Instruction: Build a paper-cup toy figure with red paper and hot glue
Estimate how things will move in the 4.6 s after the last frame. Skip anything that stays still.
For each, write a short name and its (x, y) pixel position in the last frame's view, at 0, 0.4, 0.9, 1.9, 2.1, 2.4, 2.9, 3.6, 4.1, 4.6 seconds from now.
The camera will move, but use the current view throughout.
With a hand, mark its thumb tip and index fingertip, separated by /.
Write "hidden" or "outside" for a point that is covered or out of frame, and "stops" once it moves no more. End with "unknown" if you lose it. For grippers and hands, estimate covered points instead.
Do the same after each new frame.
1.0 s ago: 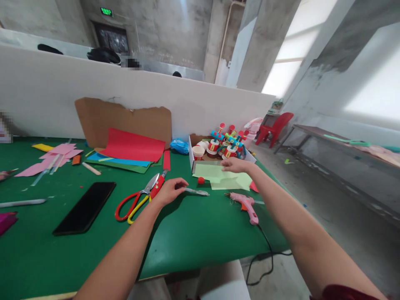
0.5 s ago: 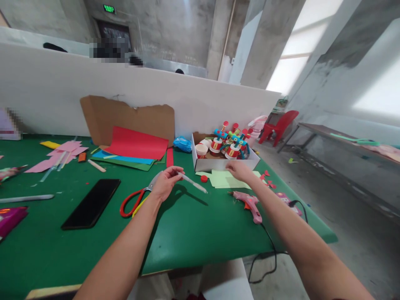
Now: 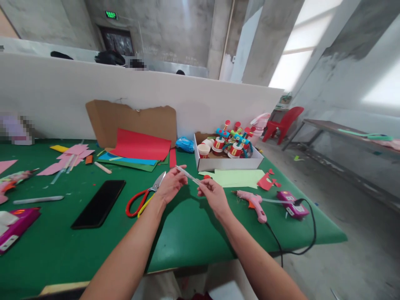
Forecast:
clear white pen: (191, 178) (190, 179) (191, 180) (190, 182) (191, 183) (192, 182) (190, 182) (186, 181) (185, 184) (184, 184)
left hand: (186, 172)/(186, 167) (193, 176)/(191, 178) (193, 176)/(192, 179) (194, 180)/(192, 183) (196, 182)/(194, 184) (195, 181)/(194, 183) (193, 181)/(193, 183) (183, 177)/(184, 179) (183, 182)/(186, 182) (183, 184)/(186, 185)
right hand: (198, 183)/(198, 184) (195, 185)/(198, 188) (198, 187)/(197, 189) (195, 185)/(195, 190) (195, 184)/(198, 192) (195, 185)/(197, 191) (195, 187)/(194, 189) (204, 181)/(200, 186) (199, 182)/(194, 192) (194, 195)/(188, 198)

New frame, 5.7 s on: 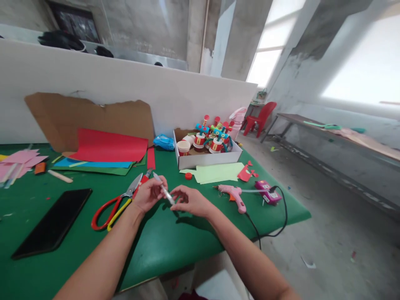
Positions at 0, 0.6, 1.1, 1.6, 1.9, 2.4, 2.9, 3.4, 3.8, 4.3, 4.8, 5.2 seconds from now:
clear white pen: (164, 189) (179, 197) stops
light green paper sheet: (218, 172) (217, 174) (217, 174) (218, 163) (214, 155) (222, 171) stops
blue paper strip: hidden hidden hidden hidden hidden hidden (216, 172) (226, 165) (215, 168) (185, 173) (166, 186) (167, 183)
dark green paper strip: hidden hidden hidden hidden hidden hidden hidden (215, 170) (210, 170) (181, 167) (158, 191) (145, 176)
left hand: (164, 181)/(164, 184) (165, 179)/(165, 172) (168, 183)/(172, 177) (166, 183)/(172, 180) (166, 183)/(172, 181) (167, 183)/(172, 181) (167, 182)/(173, 182) (168, 183)/(173, 183) (167, 183)/(173, 182) (171, 188)/(179, 189) (152, 166)/(160, 168) (148, 168)/(149, 171)
right hand: (170, 207)/(170, 194) (207, 177)/(205, 168) (209, 178)/(206, 168) (213, 161)/(209, 159) (212, 158)/(207, 158) (212, 178)/(206, 163) (224, 177)/(218, 172) (223, 164)/(221, 163) (218, 172)/(217, 172) (181, 166)/(184, 167) (158, 177)/(165, 179) (160, 176)/(167, 175)

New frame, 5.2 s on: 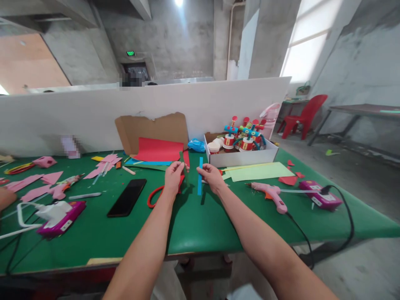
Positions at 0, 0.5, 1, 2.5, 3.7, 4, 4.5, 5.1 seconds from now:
blue paper strip: (200, 176) (198, 176) (205, 178) (205, 180) (198, 171) (198, 171) (213, 184) (213, 191)
dark green paper strip: (182, 169) (188, 180) (191, 179) (193, 179) (192, 175) (192, 176) (189, 180) (189, 182)
left hand: (185, 162)/(186, 166) (188, 164)/(187, 168) (195, 170)/(191, 172) (198, 170)/(195, 173) (198, 169)/(194, 171) (198, 170)/(194, 171) (193, 165)/(189, 169) (193, 167)/(190, 171)
right hand: (195, 168)/(200, 170) (191, 169)/(197, 175) (197, 165)/(199, 171) (196, 169)/(200, 172) (198, 169)/(200, 172) (198, 169)/(200, 172) (199, 177)/(204, 179) (202, 183)/(203, 186)

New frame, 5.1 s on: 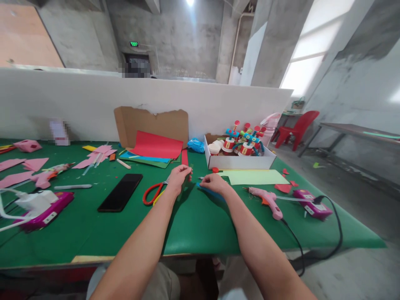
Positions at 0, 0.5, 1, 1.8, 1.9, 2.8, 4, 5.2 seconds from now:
dark green paper strip: (188, 182) (188, 184) (189, 187) (188, 194) stops
pink hot glue gun: (268, 198) (266, 196) (268, 192) (223, 173) (221, 174) (217, 175) stops
left hand: (194, 167)/(190, 170) (198, 173)/(193, 175) (200, 173)/(194, 176) (201, 174)/(197, 176) stops
right hand: (201, 184)/(202, 187) (250, 180)/(250, 180) (269, 200)/(270, 199) (219, 174)/(218, 181) (216, 177)/(216, 184) (213, 181)/(210, 182) stops

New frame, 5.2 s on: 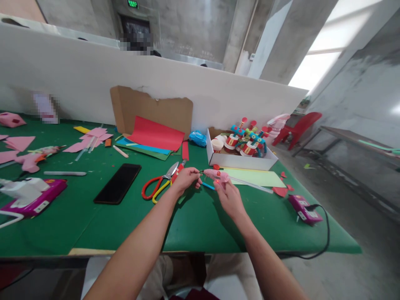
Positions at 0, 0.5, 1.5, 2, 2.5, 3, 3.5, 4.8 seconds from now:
blue paper strip: (209, 186) (209, 186) (209, 186) (198, 184) (200, 182) (199, 183) (202, 175) (203, 173)
dark green paper strip: (186, 192) (186, 190) (184, 181) (184, 183) (188, 175) (184, 186) (185, 187) (198, 172)
pink hot glue gun: (219, 177) (223, 176) (259, 198) stops
left hand: (203, 174)/(200, 175) (203, 172)/(199, 173) (193, 165)/(192, 165) (196, 165)/(193, 167) (202, 160)/(199, 161) (199, 167)/(195, 169) (200, 169)/(195, 170) (203, 171)/(199, 170)
right hand: (215, 183)/(212, 179) (219, 179)/(217, 186) (259, 197)/(268, 208) (198, 185)/(199, 181) (199, 182)/(200, 182) (199, 184)/(199, 184) (202, 171)/(203, 171) (200, 168)/(203, 171)

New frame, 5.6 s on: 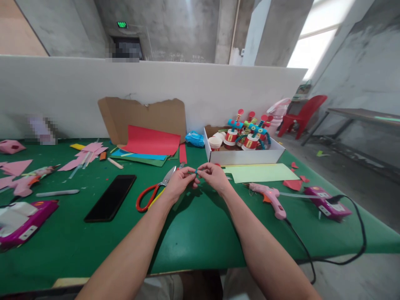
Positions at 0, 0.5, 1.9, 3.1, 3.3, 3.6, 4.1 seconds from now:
blue paper strip: (198, 173) (198, 172) (203, 160) (211, 159) (211, 158) (209, 160) (216, 157)
dark green paper strip: (194, 175) (194, 174) (190, 189) (205, 186) (205, 187) (202, 188) (207, 184)
red and yellow scissors: (154, 193) (154, 193) (154, 193) (162, 192) (162, 191) (159, 190) (163, 196)
left hand: (201, 174)/(197, 173) (200, 173)/(196, 172) (187, 164)/(184, 166) (176, 168)/(173, 175) (156, 196)/(151, 198) (151, 201)/(158, 189) (168, 211)/(173, 197)

